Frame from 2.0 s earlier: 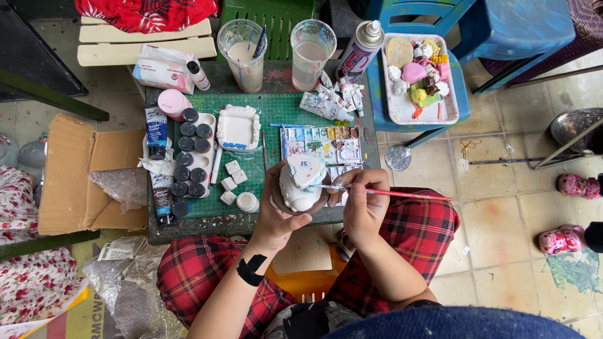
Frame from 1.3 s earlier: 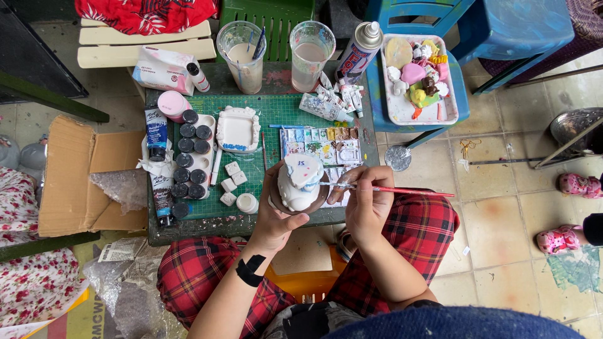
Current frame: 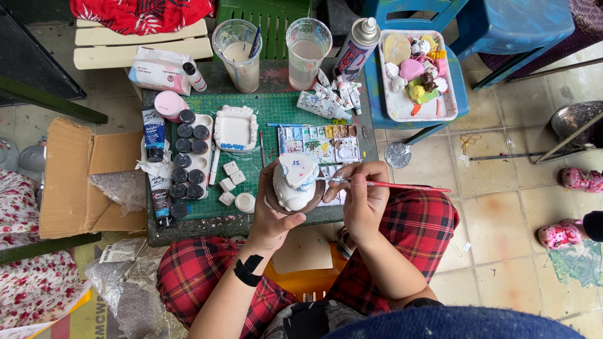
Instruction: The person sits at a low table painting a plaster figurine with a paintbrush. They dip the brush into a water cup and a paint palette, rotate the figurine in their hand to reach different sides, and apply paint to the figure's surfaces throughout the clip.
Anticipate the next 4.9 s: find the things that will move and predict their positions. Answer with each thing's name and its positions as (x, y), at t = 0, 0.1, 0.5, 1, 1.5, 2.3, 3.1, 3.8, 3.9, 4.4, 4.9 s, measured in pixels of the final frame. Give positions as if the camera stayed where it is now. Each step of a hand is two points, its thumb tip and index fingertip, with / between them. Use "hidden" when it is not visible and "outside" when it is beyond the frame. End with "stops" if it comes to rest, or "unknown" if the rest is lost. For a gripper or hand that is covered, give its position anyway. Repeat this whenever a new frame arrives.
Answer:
white and blue plaster figurine with brown macaron: (294, 184) (294, 184) (294, 184) (294, 184) (291, 177) (241, 152) (267, 155) (281, 178) (283, 179) (288, 190) (289, 195)
red-handled paintbrush: (383, 185) (385, 184) (384, 185) (385, 182) (403, 169) (337, 123) (381, 102) (390, 133) (387, 134) (353, 137) (348, 138)
right hand: (359, 175)/(358, 175) (361, 174)/(360, 173) (362, 176)/(361, 176) (361, 173)/(360, 173) (381, 157)/(379, 158) (313, 124)/(318, 127) (343, 108)/(342, 103) (350, 150)/(348, 153) (344, 154)/(345, 157) (327, 171)/(327, 178) (323, 179)/(325, 185)

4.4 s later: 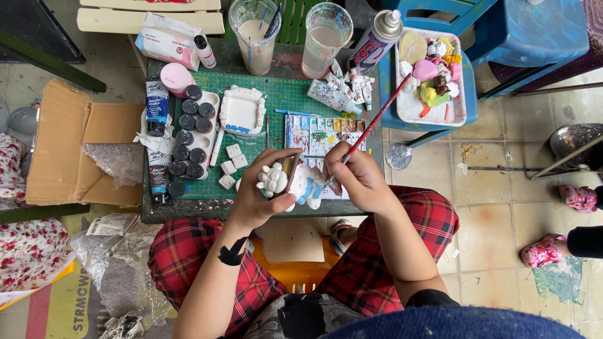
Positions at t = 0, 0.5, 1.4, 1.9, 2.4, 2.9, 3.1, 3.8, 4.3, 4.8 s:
white and blue plaster figurine with brown macaron: (294, 181) (294, 185) (295, 186) (293, 186) (294, 186) (292, 186) (292, 185) (287, 169) (247, 151) (248, 149)
red-handled paintbrush: (366, 133) (361, 133) (362, 134) (363, 131) (361, 136) (368, 134) (399, 118) (364, 110) (342, 117) (333, 130)
left hand: (294, 200)/(299, 154) (292, 200)/(300, 158) (292, 200)/(300, 158) (291, 201)/(300, 160) (292, 201)/(300, 160) (290, 202)/(298, 160) (294, 200)/(296, 154) (297, 191)/(280, 137) (225, 153)/(237, 132) (212, 145)/(245, 129)
right hand: (335, 165)/(334, 172) (330, 173)/(331, 179) (330, 171)/(331, 178) (335, 164)/(332, 173) (332, 172)/(332, 180) (338, 163)/(336, 170) (365, 132)/(362, 137) (342, 108)/(343, 111) (326, 115)/(328, 116) (320, 126)/(324, 122)

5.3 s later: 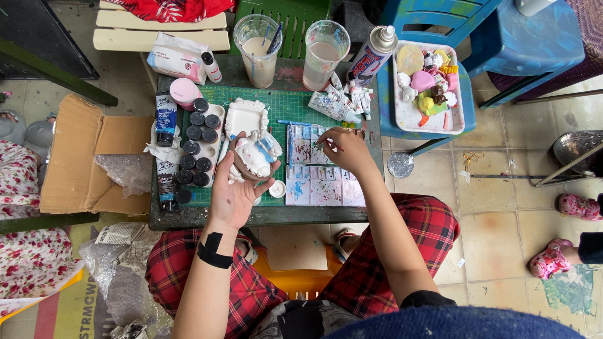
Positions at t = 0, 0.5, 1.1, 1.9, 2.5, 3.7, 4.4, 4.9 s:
white and blue plaster figurine with brown macaron: (254, 157) (265, 164) (290, 185) (291, 193) stops
red-handled paintbrush: (331, 144) (383, 133) (367, 128) (405, 167) (401, 175) (396, 176) (394, 174) (398, 177)
left hand: (226, 153)/(245, 134) (261, 171)/(251, 129) (291, 213)/(291, 158) (296, 223)/(290, 171) stops
right hand: (325, 147)/(321, 144) (366, 126)/(362, 119) (350, 144)/(344, 151) (362, 183)/(358, 179) (352, 184)/(350, 179) (348, 182)/(345, 178) stops

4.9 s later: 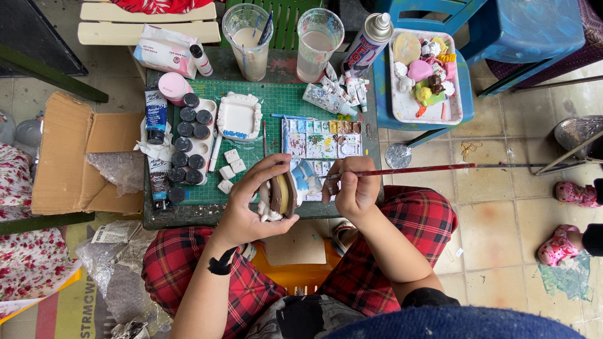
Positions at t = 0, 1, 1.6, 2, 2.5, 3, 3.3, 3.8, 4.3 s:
white and blue plaster figurine with brown macaron: (288, 188) (288, 187) (286, 185) (285, 185) (282, 185) (282, 184) (279, 180) (270, 168) (289, 178)
red-handled paintbrush: (396, 171) (397, 174) (395, 169) (385, 173) (383, 175) (385, 173) (414, 168) (418, 133) (397, 151)
left hand: (294, 220)/(287, 168) (295, 218)/(288, 165) (294, 216)/(285, 163) (291, 216)/(283, 163) (290, 216)/(282, 162) (291, 214)/(281, 160) (287, 210)/(276, 153) (277, 194)/(260, 133) (296, 198)/(293, 172)
right hand: (348, 176)/(344, 170) (349, 176)/(347, 169) (350, 172)/(347, 168) (338, 176)/(334, 173) (337, 174)/(334, 172) (339, 175)/(335, 170) (367, 173)/(364, 165) (381, 134)/(381, 132) (359, 134)/(366, 128)

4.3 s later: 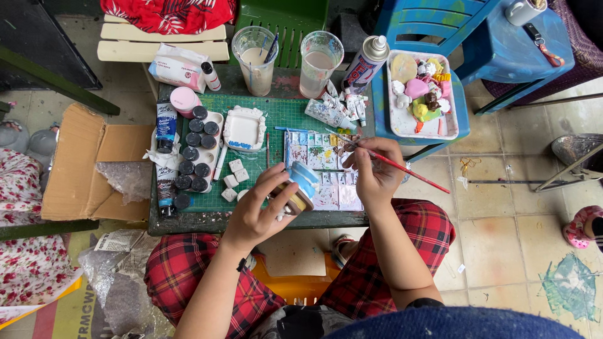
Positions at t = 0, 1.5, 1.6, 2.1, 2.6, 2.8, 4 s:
white and blue plaster figurine with brown macaron: (293, 190) hidden (302, 204) stops
red-handled paintbrush: (396, 166) (378, 155) (378, 155) (377, 151) (381, 150) (380, 150) (378, 143)
right hand: (360, 149)/(366, 144) (344, 166)/(347, 175) (344, 166)/(346, 175) (342, 164)/(344, 174) (344, 162)/(346, 173) (345, 159)/(345, 170) (343, 155)/(342, 163)

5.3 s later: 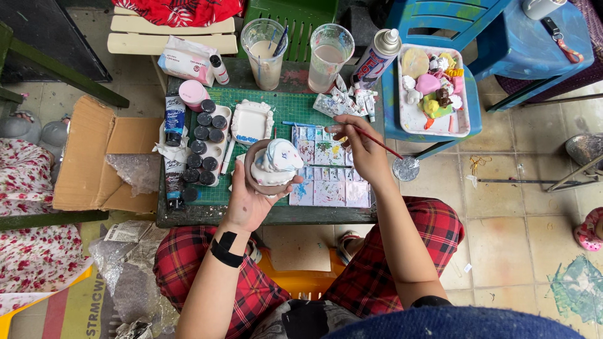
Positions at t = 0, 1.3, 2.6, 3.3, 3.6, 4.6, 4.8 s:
white and blue plaster figurine with brown macaron: (274, 166) (289, 177) (297, 197) (297, 196) (278, 172) (245, 148) (255, 151)
red-handled paintbrush: (374, 141) (407, 135) (365, 135) (389, 130) (440, 124) (394, 127) (399, 129)
left hand: (236, 156)/(271, 142) (301, 200)/(282, 146) (301, 227)/(301, 169) (303, 222)/(299, 168) (288, 195)/(263, 145) (226, 150)/(240, 132) (231, 150)/(253, 134)
right hand: (347, 127)/(337, 119) (374, 136)/(367, 136) (341, 164)/(337, 175) (366, 147)/(358, 156) (407, 131)/(399, 140) (366, 123)/(370, 119) (368, 124)/(372, 121)

